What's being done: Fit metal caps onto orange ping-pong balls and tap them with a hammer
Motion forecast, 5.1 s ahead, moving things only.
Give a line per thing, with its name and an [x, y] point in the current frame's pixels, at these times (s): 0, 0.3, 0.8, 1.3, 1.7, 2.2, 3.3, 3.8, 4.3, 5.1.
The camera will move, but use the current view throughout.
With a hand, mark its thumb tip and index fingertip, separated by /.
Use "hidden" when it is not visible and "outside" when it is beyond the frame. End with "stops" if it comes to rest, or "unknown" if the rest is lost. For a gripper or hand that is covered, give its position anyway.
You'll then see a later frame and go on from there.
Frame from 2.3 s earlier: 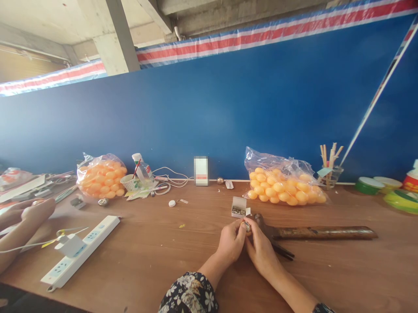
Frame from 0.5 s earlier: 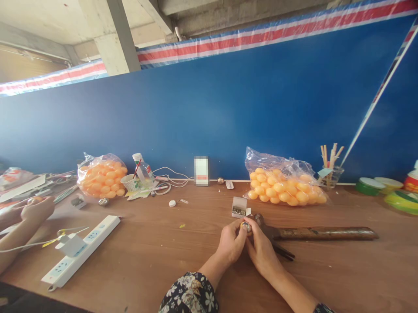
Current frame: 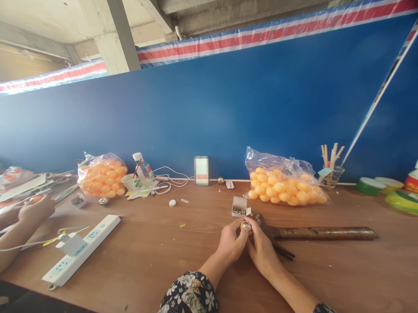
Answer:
orange ping-pong ball with metal cap: [246, 226] [246, 226] [246, 227] [246, 226] [246, 226] [245, 227] [245, 227] [246, 226] [247, 226] [229, 211]
left hand: [246, 226]/[254, 225] [247, 226]/[253, 225] [247, 226]/[254, 226] [247, 226]/[253, 224] [247, 226]/[254, 225] [247, 227]/[253, 224] [246, 229]/[256, 223] [247, 224]/[255, 222] [243, 222]/[251, 217] [226, 208]/[229, 206]
right hand: [247, 234]/[244, 219] [247, 234]/[244, 219] [247, 234]/[245, 218] [246, 234]/[244, 219] [246, 234]/[244, 219] [245, 234]/[244, 219] [246, 233]/[243, 218] [248, 234]/[244, 218] [247, 233]/[244, 217] [249, 225]/[247, 208]

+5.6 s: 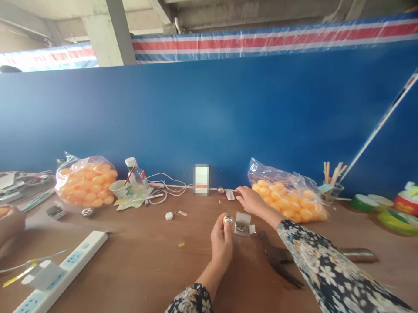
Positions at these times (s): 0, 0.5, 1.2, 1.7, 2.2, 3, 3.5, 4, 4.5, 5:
orange ping-pong ball with metal cap: [228, 221] [229, 220] [228, 220] [227, 221] [229, 221] [225, 215] [227, 215] [228, 215] [223, 213] [223, 214]
small open box of metal tacks: [243, 225] [243, 225] [243, 225] [243, 225] [243, 225] [243, 225] [243, 225] [242, 221] [234, 223] [233, 225]
left hand: [227, 222]/[226, 215] [228, 221]/[227, 214] [227, 222]/[227, 214] [227, 222]/[227, 214] [228, 223]/[228, 215] [226, 217]/[225, 210] [226, 216]/[226, 210] [228, 215]/[228, 211] [222, 213]/[222, 209] [223, 213]/[223, 210]
right hand: [239, 196]/[236, 193] [226, 196]/[227, 192] [221, 193]/[219, 190] [225, 194]/[221, 189] [221, 194]/[220, 190] [238, 198]/[236, 193] [251, 221]/[250, 224] [258, 226]/[260, 229] [248, 218]/[245, 219] [234, 223]/[235, 230]

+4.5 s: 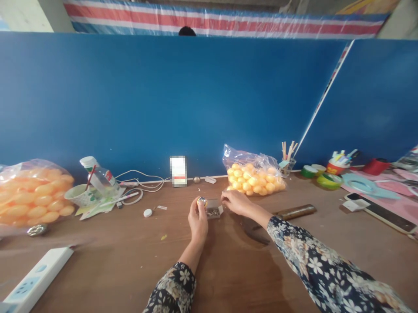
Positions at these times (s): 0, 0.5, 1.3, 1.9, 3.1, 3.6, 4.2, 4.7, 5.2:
right hand: [225, 202]/[222, 203] [213, 208]/[215, 214] [214, 210]/[214, 213] [219, 211]/[218, 215] [218, 209]/[215, 212] [217, 209]/[214, 212] [218, 204]/[213, 203] stops

